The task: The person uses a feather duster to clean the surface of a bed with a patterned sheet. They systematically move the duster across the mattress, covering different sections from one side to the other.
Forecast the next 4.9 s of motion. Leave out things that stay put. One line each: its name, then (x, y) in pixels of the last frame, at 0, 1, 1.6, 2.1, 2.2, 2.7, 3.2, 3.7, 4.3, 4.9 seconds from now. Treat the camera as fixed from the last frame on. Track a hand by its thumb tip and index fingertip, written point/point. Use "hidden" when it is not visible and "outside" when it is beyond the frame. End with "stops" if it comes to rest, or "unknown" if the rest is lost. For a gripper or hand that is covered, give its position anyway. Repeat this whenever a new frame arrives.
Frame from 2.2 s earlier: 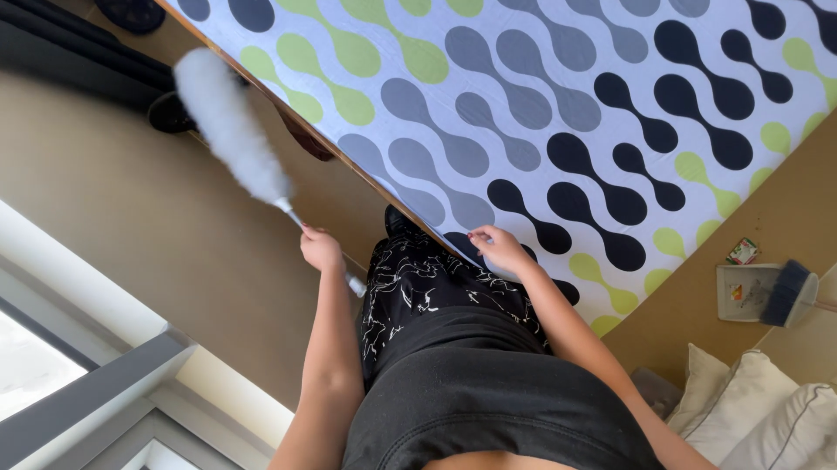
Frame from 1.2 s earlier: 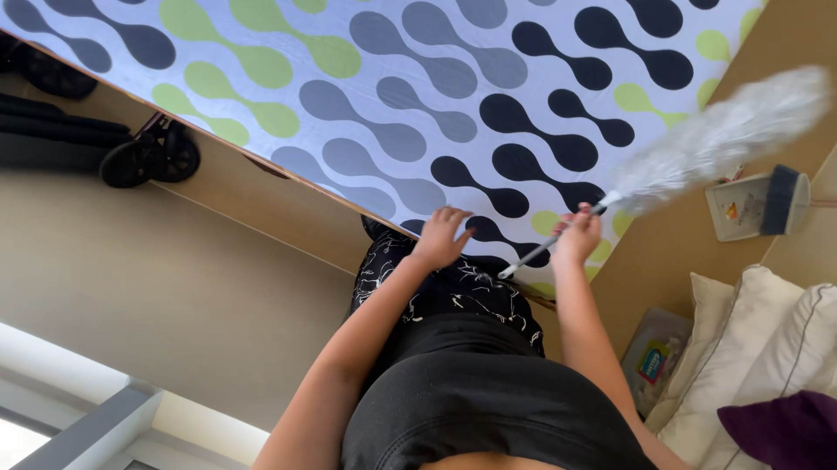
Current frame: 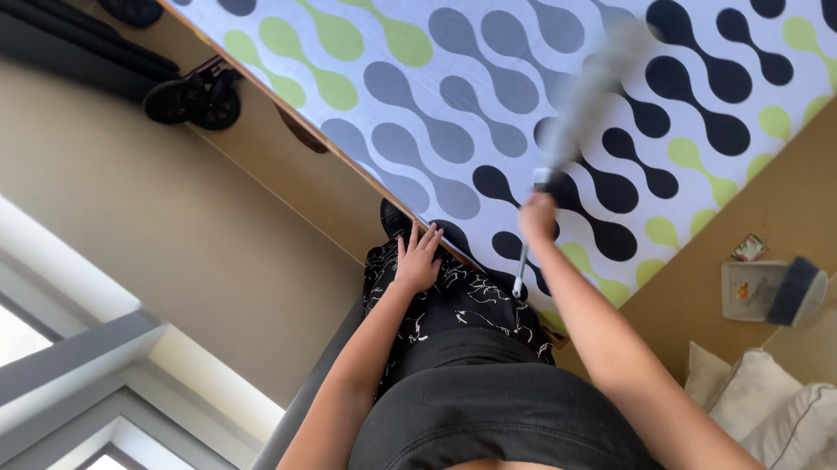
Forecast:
white feather duster: (583, 107) (629, 68) (452, 53) (724, 51) outside (245, 68) outside (186, 34) (225, 13) outside
left hand: (437, 263)/(441, 229) (427, 238)/(414, 215) (425, 240)/(416, 218) (411, 222)/(404, 200) (408, 218)/(403, 200) (356, 186)/(354, 182) (337, 173)/(337, 173) (309, 165)/(310, 161) (300, 179)/(300, 176) (322, 177)/(322, 174)
right hand: (534, 192)/(532, 198) (569, 148)/(569, 141) (509, 167)/(505, 142) (665, 107)/(660, 98) (603, 86)/(598, 81) (357, 129)/(341, 111) (536, 67)/(535, 64) (288, 111)/(279, 94) (305, 98)/(296, 89) (460, 99)/(472, 77)

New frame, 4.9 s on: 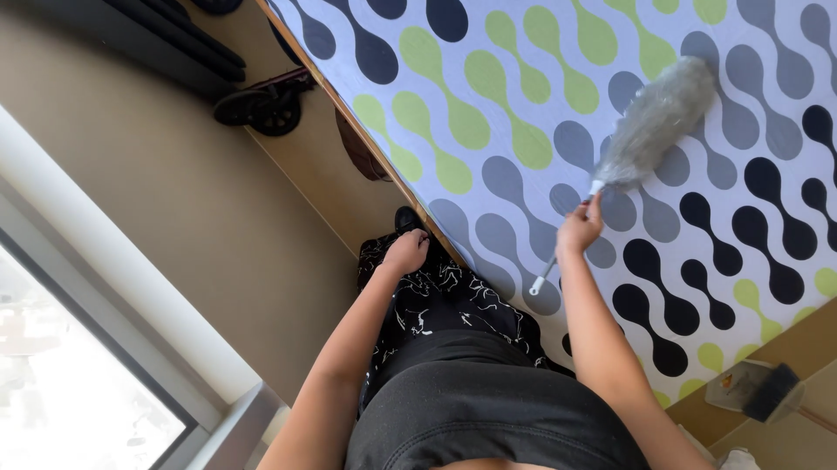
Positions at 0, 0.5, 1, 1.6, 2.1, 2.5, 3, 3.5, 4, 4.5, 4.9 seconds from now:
white feather duster: (647, 131) (336, 235) (712, 188) (385, 255) (655, 174) (369, 236) (374, 174) (464, 98) (574, 35) (245, 26) outside
left hand: (427, 241)/(423, 235) (431, 266)/(427, 261) (441, 272)/(437, 266) (435, 287)/(432, 285) (464, 266)/(461, 259) (444, 249)/(464, 250) (447, 238)/(454, 227) (494, 196)/(501, 183) (378, 195)/(382, 193) (355, 175)/(360, 174) (336, 184)/(342, 184)
right hand: (583, 204)/(600, 187) (440, 260)/(422, 246) (641, 249)/(658, 232) (470, 286)/(458, 262) (590, 248)/(602, 230) (460, 265)/(446, 253) (476, 278)/(477, 279) (525, 232)/(509, 234) (531, 148)/(524, 146) (376, 130)/(370, 121) (389, 89)/(381, 86)

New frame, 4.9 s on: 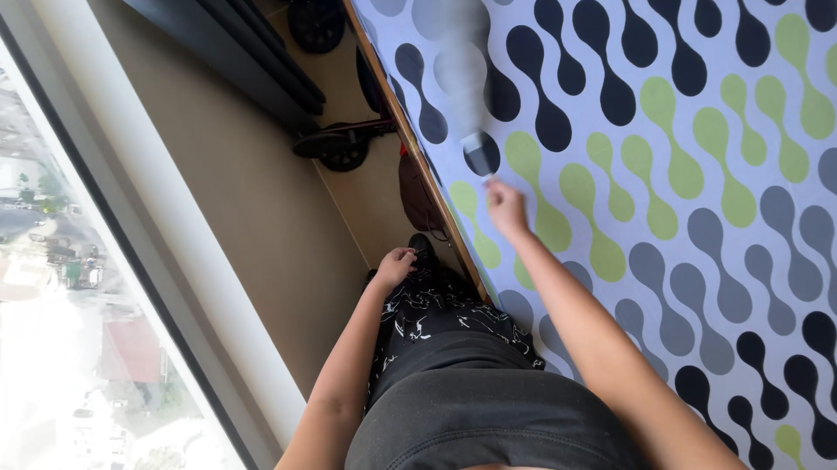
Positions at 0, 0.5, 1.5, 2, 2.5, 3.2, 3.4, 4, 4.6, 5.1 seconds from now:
white feather duster: (463, 68) (541, 64) (350, 178) (527, 114) (488, 84) (555, 63) (388, 119) (753, 186) (485, 112) (618, 156)
left hand: (411, 252)/(414, 251) (423, 234)/(425, 233) (422, 248)/(423, 247) (399, 251)/(402, 251) (430, 250)/(432, 249) (434, 244)/(432, 241) (452, 236)/(455, 238) (443, 252)/(445, 252) (462, 269)/(456, 266) (463, 258)/(462, 258)
right hand: (494, 190)/(487, 186) (532, 202)/(535, 178) (447, 235)/(436, 220) (479, 238)/(490, 212) (515, 231)/(531, 204) (535, 195)/(538, 175) (482, 213)/(474, 189) (645, 241)/(649, 232) (534, 263)/(531, 248) (556, 275)/(570, 252)

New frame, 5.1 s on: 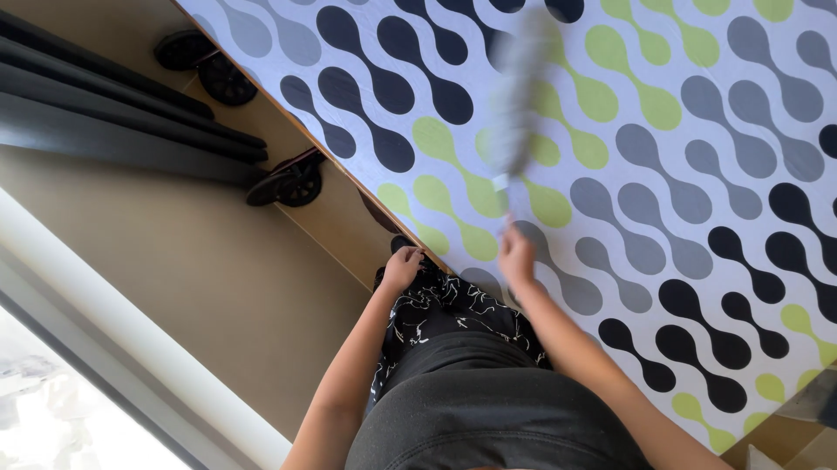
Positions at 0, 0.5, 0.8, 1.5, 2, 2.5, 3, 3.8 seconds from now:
white feather duster: (517, 104) (351, 183) (412, 97) (613, 190) outside (325, 60) (462, 138) (533, 222)
left hand: (419, 250)/(421, 250) (401, 231)/(406, 229) (456, 206)/(467, 210) (506, 183)/(504, 177) (386, 90)/(386, 95) (370, 172)/(373, 175) (378, 203)/(380, 205) (439, 247)/(431, 248)
right hand: (504, 237)/(508, 211) (450, 269)/(442, 249) (455, 247)/(460, 214) (513, 233)/(507, 237) (513, 229)/(507, 237) (505, 225)/(501, 237) (509, 231)/(506, 240) (511, 245)/(510, 246)

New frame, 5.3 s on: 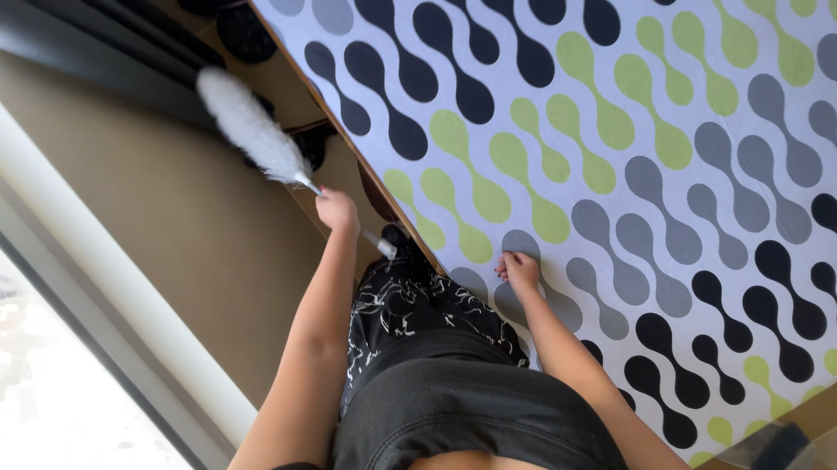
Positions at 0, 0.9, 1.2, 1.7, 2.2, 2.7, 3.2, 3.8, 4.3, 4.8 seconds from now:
white feather duster: (259, 133) (387, 74) (362, 55) (386, 39) (643, 18) (219, 115) outside outside outside outside
left hand: (325, 183)/(337, 192) (407, 193)/(413, 208) (381, 178)/(390, 193) (388, 165)/(398, 168) (345, 175)/(353, 176) (325, 143)/(332, 144) (332, 118)/(344, 127) (287, 77)/(316, 96) (269, 78)/(300, 96) (262, 61)/(293, 80)
right hand: (505, 252)/(500, 260) (409, 244)/(397, 255) (378, 240)/(376, 233) (412, 206)/(413, 196) (567, 130)/(578, 121) (354, 146)/(337, 136) (472, 94)/(483, 72) (352, 56)/(346, 24) outside/(487, 5) (338, 1)/outside

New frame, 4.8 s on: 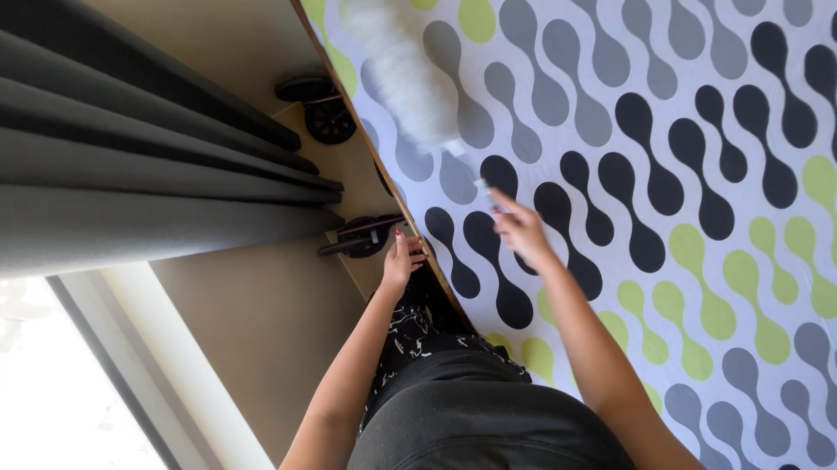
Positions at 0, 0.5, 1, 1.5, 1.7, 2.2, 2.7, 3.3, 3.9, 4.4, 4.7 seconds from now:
white feather duster: (411, 84) (771, 37) (323, 184) (718, 134) (637, 181) (511, 220) (407, 360) (780, 375) (425, 300) (673, 368) outside
left hand: (399, 232)/(417, 238) (386, 226)/(406, 235) (390, 241)/(409, 244) (397, 271)/(415, 278) (409, 286)/(426, 291) (414, 335)/(437, 338) (419, 345)/(437, 345) (421, 342)/(441, 346) (410, 316)/(428, 321) (464, 363)/(479, 372) (558, 416)/(548, 413)
right hand: (497, 216)/(491, 192) (685, 111)/(674, 110) (438, 206)/(418, 193) (639, 247)/(652, 232) (571, 302)/(587, 284) (552, 361)/(559, 340) (523, 429)/(513, 408) (628, 416)/(636, 409) (489, 425)/(491, 405) outside outside

